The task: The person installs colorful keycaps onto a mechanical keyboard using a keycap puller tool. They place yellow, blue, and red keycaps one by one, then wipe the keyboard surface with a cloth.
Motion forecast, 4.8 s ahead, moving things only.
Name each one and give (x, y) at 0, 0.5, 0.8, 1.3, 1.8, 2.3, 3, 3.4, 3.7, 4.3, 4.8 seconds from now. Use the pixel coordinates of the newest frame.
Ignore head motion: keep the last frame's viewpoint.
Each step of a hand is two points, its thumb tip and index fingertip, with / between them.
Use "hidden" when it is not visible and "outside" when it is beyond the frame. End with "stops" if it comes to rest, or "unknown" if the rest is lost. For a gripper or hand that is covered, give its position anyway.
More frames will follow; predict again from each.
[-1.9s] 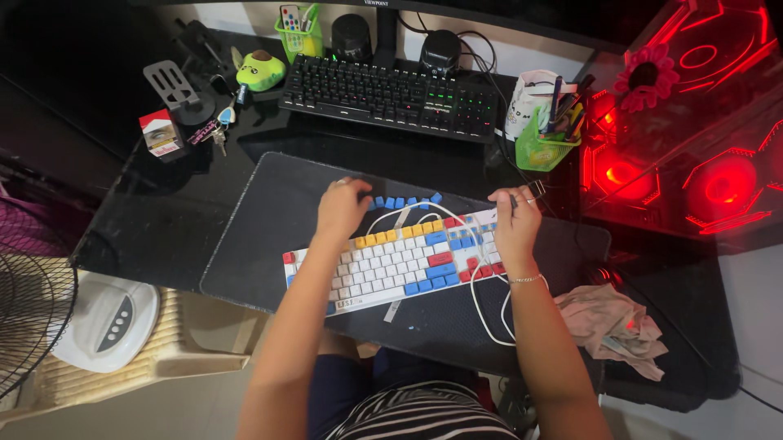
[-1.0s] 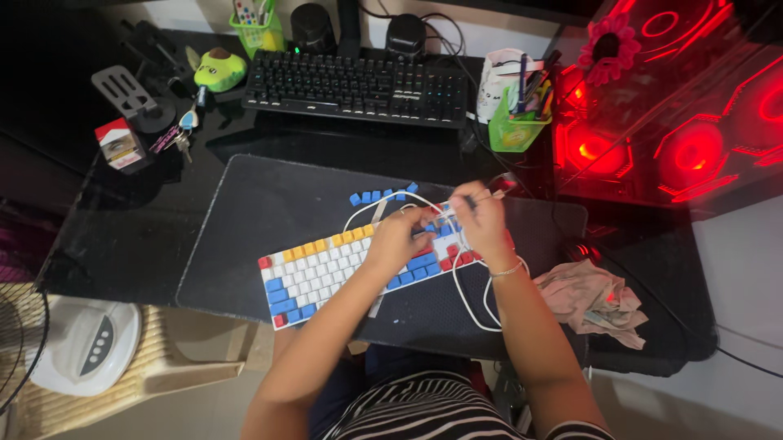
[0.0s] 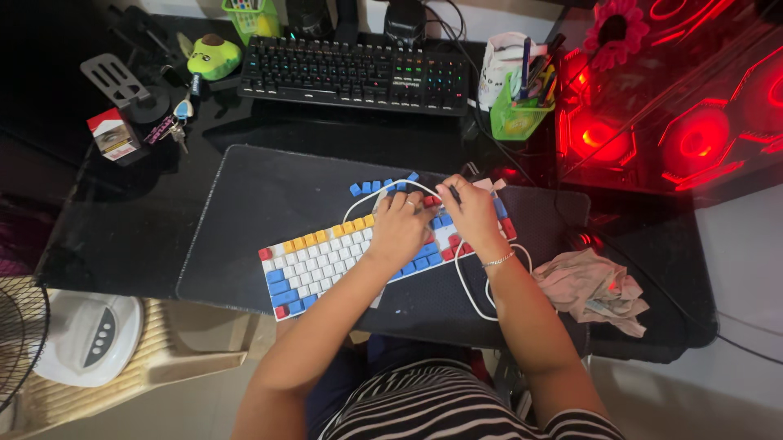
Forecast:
wire keycap puller: (462, 178) (512, 179) (516, 176) (506, 178) (495, 171) (468, 176) (466, 199) (518, 182) (518, 180) (526, 175) (504, 174)
blue keycap: (355, 189) (353, 189) (399, 204) hidden hidden hidden hidden hidden hidden hidden hidden
blue keycap: (366, 187) (366, 187) (366, 187) (366, 187) (366, 187) (366, 187) (366, 187) (366, 187) (364, 172) (453, 200) hidden
left hand: (425, 225)/(435, 210) (358, 190)/(358, 177) (404, 208)/(400, 196) (445, 213)/(448, 204) (437, 215)/(444, 210) (427, 222)/(444, 211) (428, 227)/(441, 210) (364, 191)/(366, 173) (363, 179)/(359, 170) (448, 206)/(451, 193) (449, 208)/(452, 199)
right hand: (441, 189)/(445, 189) (476, 175)/(475, 178) (479, 174)/(479, 178) (472, 176)/(472, 180) (459, 180)/(461, 187) (442, 188)/(449, 188) (443, 193)/(447, 194) (481, 173)/(474, 187) (480, 171)/(474, 187) (487, 170)/(480, 187) (472, 173)/(470, 183)

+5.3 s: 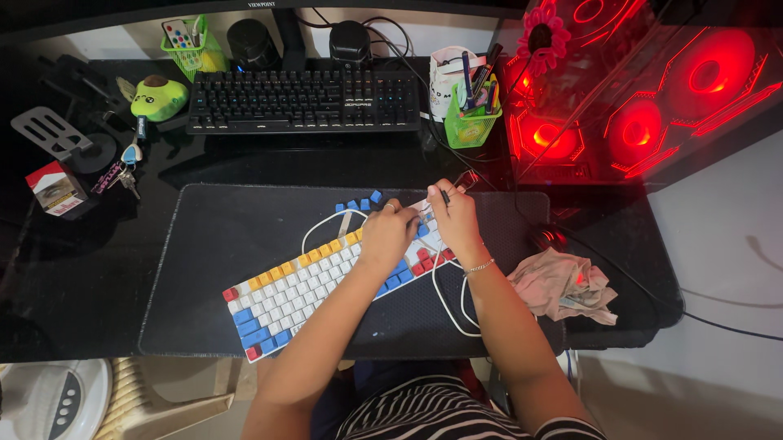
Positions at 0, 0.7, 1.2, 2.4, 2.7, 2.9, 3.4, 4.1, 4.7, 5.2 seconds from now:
white keyboard with colorful keycaps and cable: (345, 280) (347, 277) (357, 275) (356, 271) (350, 274) (350, 276) (351, 277) (358, 270) (353, 270) (352, 269)
wire keycap puller: (460, 185) (442, 176) (441, 201) (488, 179) (480, 178) (479, 179) (463, 174) (495, 186) (500, 183) (481, 179)
blue keycap: (339, 208) (339, 208) (339, 208) (435, 208) (433, 209) (431, 210) hidden hidden hidden hidden
blue keycap: (352, 205) (352, 205) (352, 205) (352, 205) (352, 205) (352, 205) (352, 205) (376, 196) (399, 186) (437, 200)
left hand: (415, 222)/(414, 215) (408, 230)/(418, 217) (407, 245)/(414, 223) (435, 215)/(432, 205) (431, 217)/(428, 208) (431, 215)/(429, 203) (425, 221)/(432, 211) (373, 203)/(380, 194) (401, 195)/(395, 185) (438, 208)/(437, 197)
right hand: (431, 187)/(431, 198) (418, 187)/(421, 192) (422, 199)/(425, 202) (456, 176)/(455, 183) (451, 177)/(450, 186) (450, 177)/(449, 186) (436, 183)/(438, 188) (462, 184)/(459, 195) (462, 177)/(457, 183) (458, 177)/(461, 174)

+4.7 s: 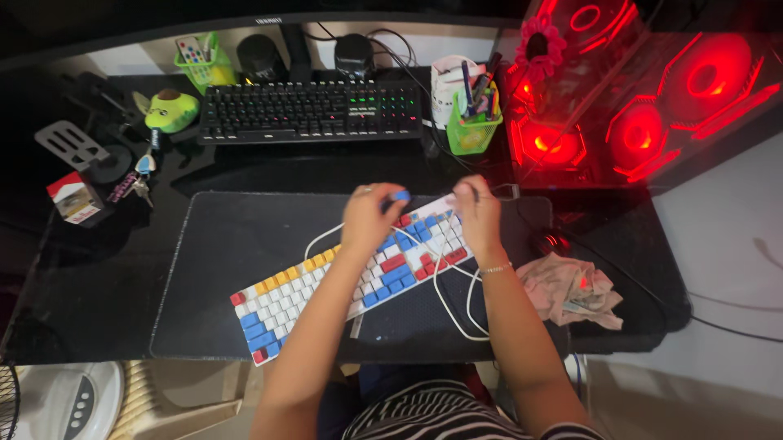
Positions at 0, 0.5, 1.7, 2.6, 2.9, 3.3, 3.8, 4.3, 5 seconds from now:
wire keycap puller: (499, 192) (480, 188) (467, 180) (495, 201) (498, 194) (505, 191) (504, 188) (485, 185) (489, 193)
blue keycap: (400, 196) (437, 209) hidden hidden hidden hidden hidden hidden hidden
blue keycap: (369, 212) (369, 212) (369, 212) (369, 213) (369, 214) (402, 202) (448, 211) hidden hidden
left hand: (401, 204)/(396, 194) (438, 217)/(437, 206) (435, 227)/(444, 217) (382, 209)/(382, 202) (371, 220)/(368, 208) (404, 211)/(400, 203) (451, 219)/(450, 208) (445, 228)/(455, 213) (445, 227)/(452, 214)
right hand: (461, 187)/(457, 192) (458, 186)/(461, 184) (443, 192)/(448, 194) (464, 195)/(461, 202) (466, 192)/(464, 200) (474, 186)/(470, 196) (476, 186)/(472, 195) (461, 189)/(462, 194) (462, 193)/(464, 196)

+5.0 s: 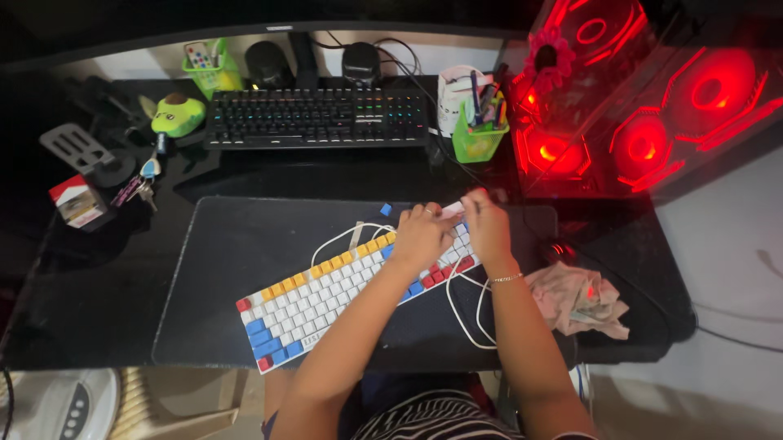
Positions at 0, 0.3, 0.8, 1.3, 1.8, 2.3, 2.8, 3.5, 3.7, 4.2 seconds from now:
wire keycap puller: (493, 198) (510, 199) (517, 200) (531, 208) (533, 207) (535, 206) (533, 201) (530, 200) (529, 198) (511, 188)
blue keycap: (385, 209) (391, 204) (392, 200) (439, 221) (446, 221) hidden hidden hidden (450, 215) (456, 215)
left hand: (448, 231)/(456, 218) (391, 210)/(400, 198) (398, 209)/(402, 196) (440, 234)/(455, 211) (456, 227)/(468, 201) (455, 223)/(465, 212) (456, 220)/(463, 216) (463, 235)/(467, 222) (461, 217)/(456, 209) (459, 219)/(465, 209)
right hand: (466, 197)/(468, 200) (480, 193)/(478, 197) (486, 190)/(481, 198) (497, 193)/(488, 199) (501, 190)/(492, 198) (503, 190)/(493, 197) (501, 189)/(491, 198) (498, 189)/(490, 197) (498, 188)/(489, 197) (485, 186)/(482, 195)

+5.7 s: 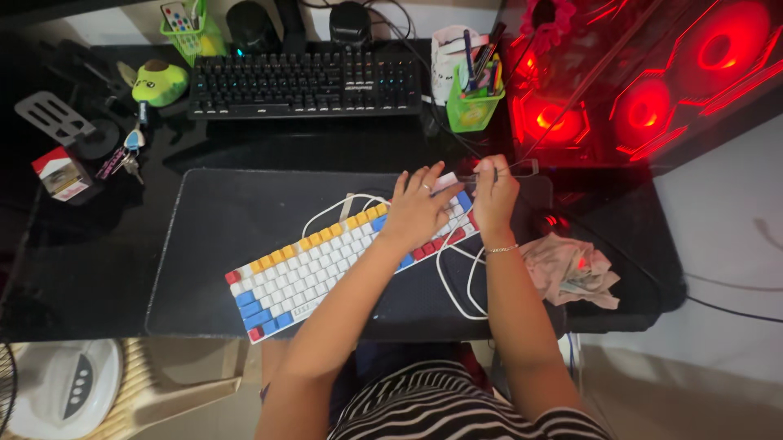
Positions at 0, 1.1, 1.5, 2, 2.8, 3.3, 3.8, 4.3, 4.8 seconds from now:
white keyboard with colorful keycaps and cable: (352, 257) (349, 275) (313, 249) stops
wire keycap puller: (517, 167) hidden hidden hidden hidden hidden (415, 189) stops
crumpled pale cloth: (569, 270) (569, 270) (569, 270) (569, 270) (569, 270) (569, 270) (569, 270) (569, 270) (587, 273)
left hand: (445, 213)/(456, 189) (349, 328)/(333, 253) (284, 291)/(294, 217) (360, 273)/(365, 221) (372, 240)/(379, 235) (364, 227)/(372, 213) (356, 165)/(364, 153) (450, 225)/(459, 203) (414, 294)/(417, 271)
right hand: (486, 158)/(478, 170) (400, 237)/(395, 222) (402, 275)/(390, 238) (465, 273)/(457, 249) (439, 257)/(428, 254) (438, 233)/(435, 225) (442, 178)/(440, 150) (496, 255)/(516, 222) (545, 272)/(539, 250)

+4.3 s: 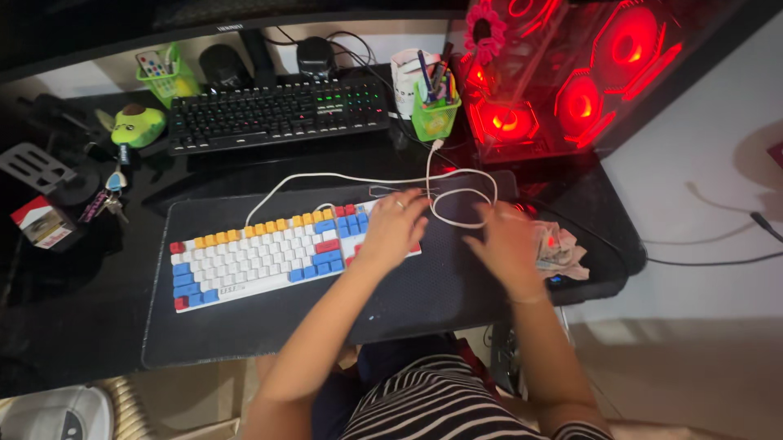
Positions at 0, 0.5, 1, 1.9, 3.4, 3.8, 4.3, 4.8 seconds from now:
crumpled pale cloth: (557, 251) (553, 246) (414, 242) (420, 257) (416, 269) (410, 263) (423, 255) (414, 246)
left hand: (422, 221)/(427, 199) (398, 288)/(397, 265) (263, 273)/(226, 256) (261, 278)/(221, 260) (364, 280)/(327, 228) (366, 278)/(329, 227) (362, 272)/(329, 225) (361, 264)/(327, 222)
right hand: (470, 244)/(483, 210) (516, 253)/(508, 233) (372, 250)/(355, 243) (379, 253)/(356, 242) (379, 257)/(356, 239) (380, 248)/(363, 234) (417, 221)/(404, 212) (394, 255)/(377, 241)

